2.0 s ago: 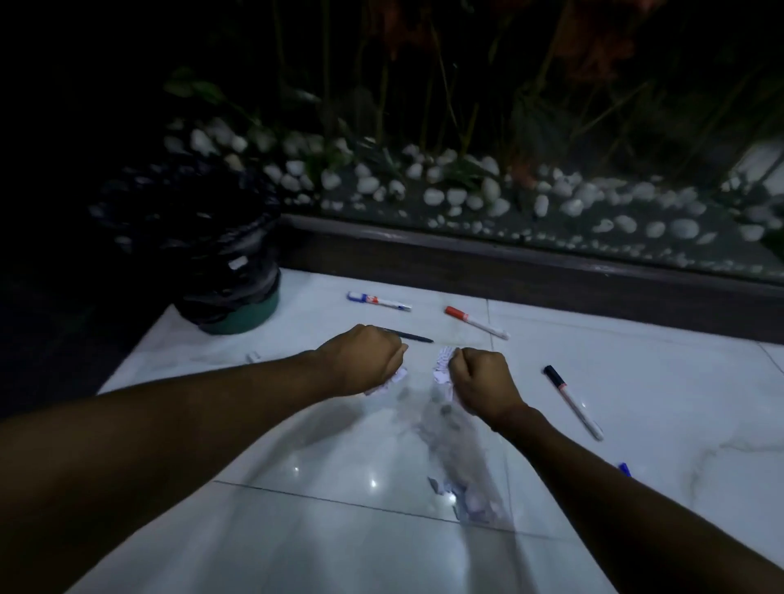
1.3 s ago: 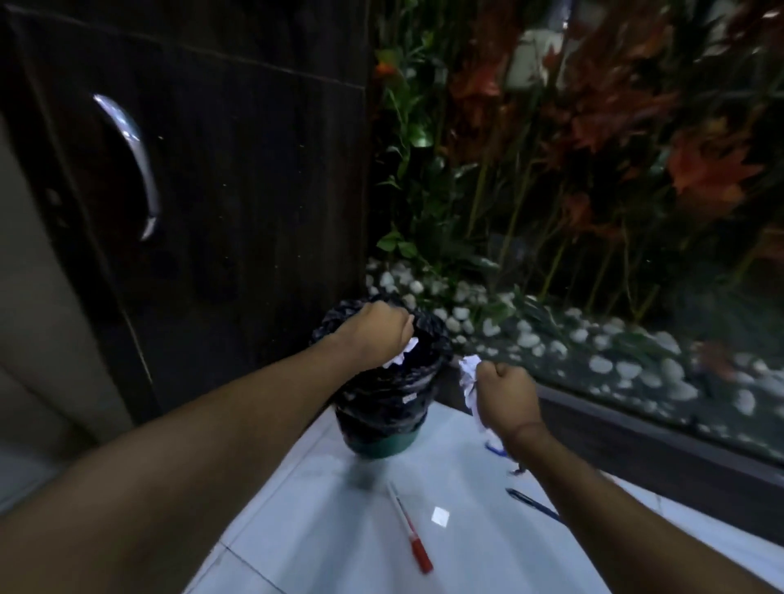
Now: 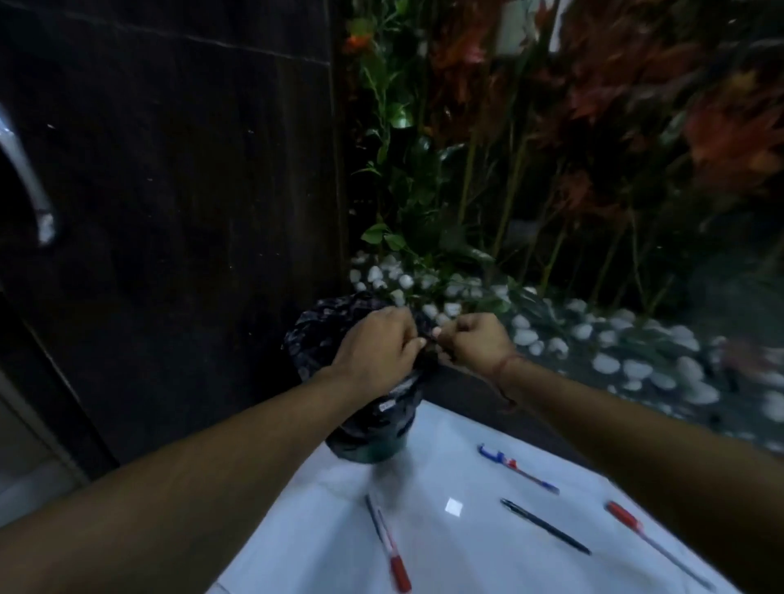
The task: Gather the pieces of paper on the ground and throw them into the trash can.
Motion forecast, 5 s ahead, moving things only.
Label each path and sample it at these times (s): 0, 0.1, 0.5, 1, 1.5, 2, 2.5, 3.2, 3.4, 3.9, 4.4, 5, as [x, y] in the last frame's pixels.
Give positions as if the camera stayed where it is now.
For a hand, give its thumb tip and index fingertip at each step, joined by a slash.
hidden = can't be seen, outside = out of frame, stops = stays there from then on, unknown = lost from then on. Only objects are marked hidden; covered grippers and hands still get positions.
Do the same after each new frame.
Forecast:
bunch of white paper scraps: outside outside outside outside outside outside outside outside outside outside [495, 388] [371, 314]
left hand: [422, 334]/[409, 341] [455, 359]/[446, 361] [516, 573]/[523, 572] outside outside outside outside outside outside [541, 547]/[509, 591] [421, 316]/[392, 344] [334, 292]/[342, 315]
right hand: [440, 337]/[441, 348] [477, 362]/[483, 377] [642, 558]/outside outside outside outside outside outside outside outside [500, 359]/[504, 402] [383, 290]/[380, 316]

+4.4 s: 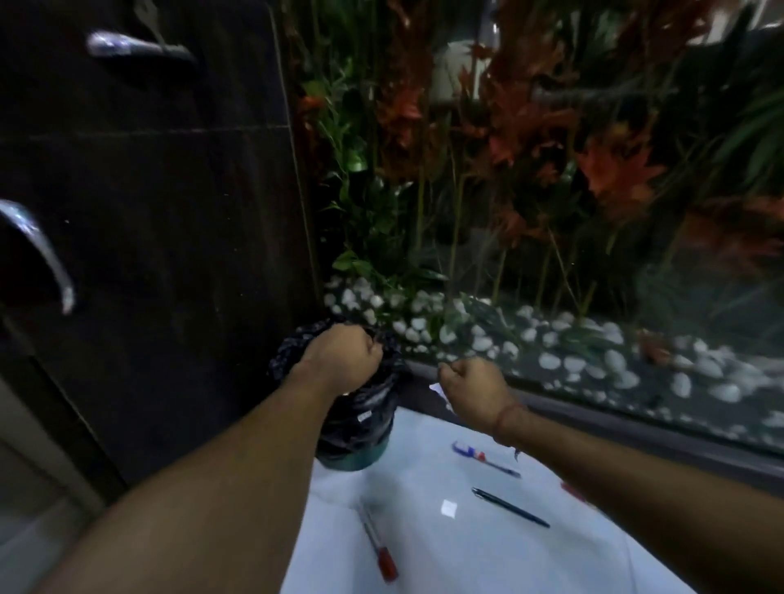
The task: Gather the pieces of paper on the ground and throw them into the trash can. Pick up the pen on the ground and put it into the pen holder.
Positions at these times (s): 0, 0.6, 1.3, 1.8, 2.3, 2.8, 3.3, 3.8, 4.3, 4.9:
bunch of white paper scraps: [439, 392] [345, 339] hidden hidden hidden hidden hidden hidden hidden hidden
black mesh pen holder: hidden hidden hidden hidden hidden hidden hidden outside [454, 417] [445, 517]
left hand: [380, 337]/[356, 363] [308, 320]/[317, 339] [350, 339]/[353, 337] [249, 21]/[213, 67] unknown
right hand: [447, 367]/[452, 402] [351, 314]/[351, 336] [376, 334]/[366, 332] [352, 79]/[336, 93] unknown

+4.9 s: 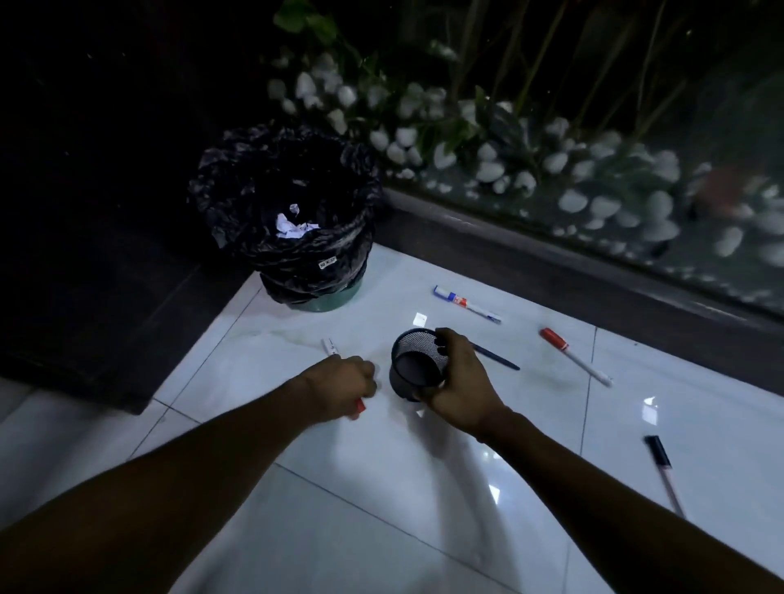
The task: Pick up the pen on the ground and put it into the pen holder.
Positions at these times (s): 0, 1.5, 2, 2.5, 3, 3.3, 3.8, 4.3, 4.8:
thick white marker with red cap: [342, 374] [410, 327] [409, 341] [414, 352] [420, 355] stops
slim black pen: [490, 354] [454, 311] [434, 320] [424, 342] hidden hidden hidden [423, 347] [423, 347]
white marker with blue cap: [467, 304] [467, 304] [467, 304] [467, 304] [467, 304] [486, 315] [469, 310] [466, 291] [418, 318]
white marker with orange-red cap: [576, 356] [576, 356] [576, 356] [576, 356] [576, 356] [579, 356] [532, 346] [535, 337] [454, 321]
left hand: [355, 410]/[365, 394] [423, 299]/[424, 285] [416, 316]/[413, 305] [422, 319]/[418, 310] [476, 291]/[469, 288] [463, 309]/[469, 293] [438, 304]/[443, 291] [467, 278]/[470, 273] [429, 283]/[429, 273]
right hand: [411, 390]/[434, 333] [467, 291]/[461, 272] [446, 293]/[436, 272] [431, 323]/[427, 308] [537, 334]/[536, 346] [552, 342]/[547, 338] [537, 350]/[526, 344] [532, 311]/[529, 302] [459, 292]/[458, 279]

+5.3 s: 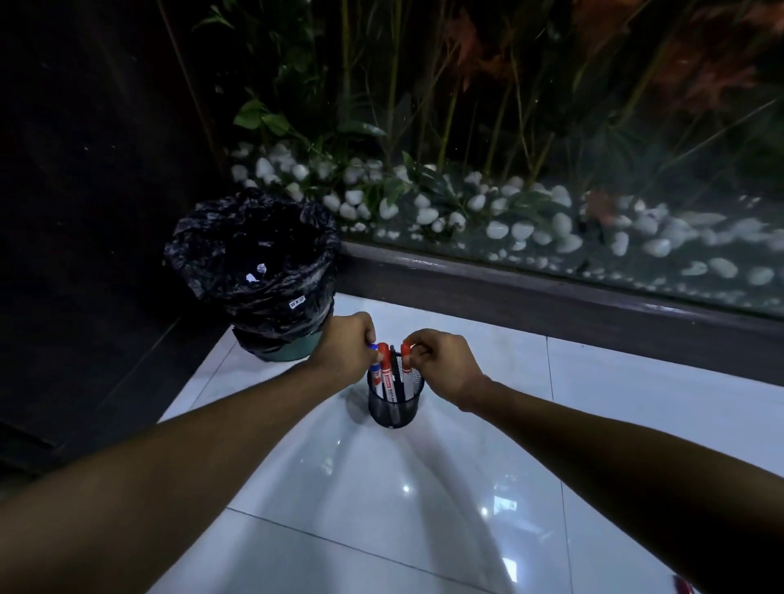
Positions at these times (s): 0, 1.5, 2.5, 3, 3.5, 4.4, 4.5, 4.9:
white marker with black cap: hidden [650, 475] [537, 389] [441, 356] [382, 358] [384, 372] stops
red pen with green cap: [682, 585] outside [587, 489] [518, 424] [421, 351] [396, 368] stops
left hand: [374, 358]/[369, 347] [614, 453]/[641, 432] [542, 373]/[543, 364] [442, 327]/[446, 316] [387, 324]/[389, 315] [459, 374]/[446, 375] [481, 401]/[480, 398] [546, 523]/[543, 455]
right hand: [418, 354]/[407, 344] [683, 591]/outside [587, 464]/[603, 449] [500, 393]/[502, 386] [423, 324]/[423, 315] [512, 401]/[516, 415] [559, 429]/[572, 447] [717, 555]/[722, 545]

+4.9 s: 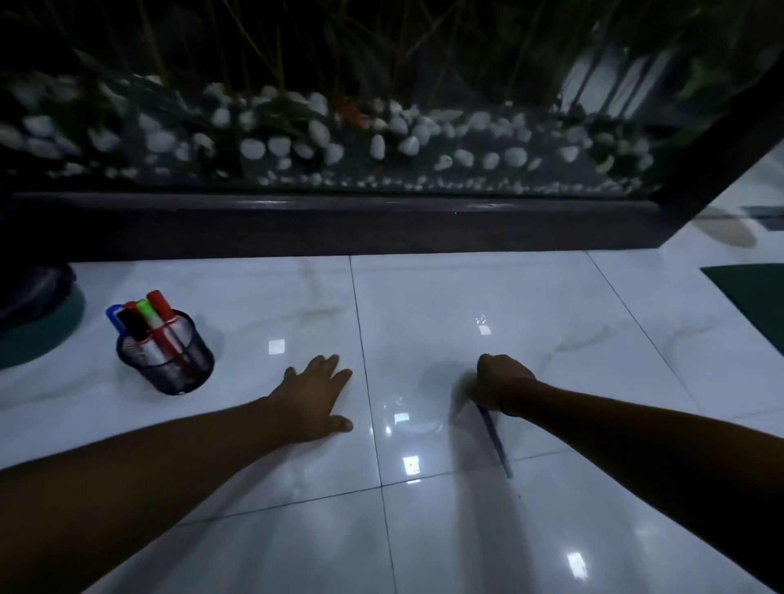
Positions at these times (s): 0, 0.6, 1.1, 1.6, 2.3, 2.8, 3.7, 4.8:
black mesh pen holder: [169, 354] [169, 354] [169, 354] [169, 354] [153, 358] outside hidden hidden
ballpoint pen with blue cap: [494, 436] [388, 389] [180, 310] [185, 338] [213, 324] stops
left hand: [352, 421]/[347, 364] [300, 430]/[302, 380] [166, 454]/[148, 417] [174, 441]/[145, 396] [178, 438]/[139, 379] outside unknown
right hand: [478, 390]/[484, 381] [374, 355]/[374, 353] [152, 264]/[146, 256] [147, 313]/[143, 301] [133, 376]/[162, 321] unknown

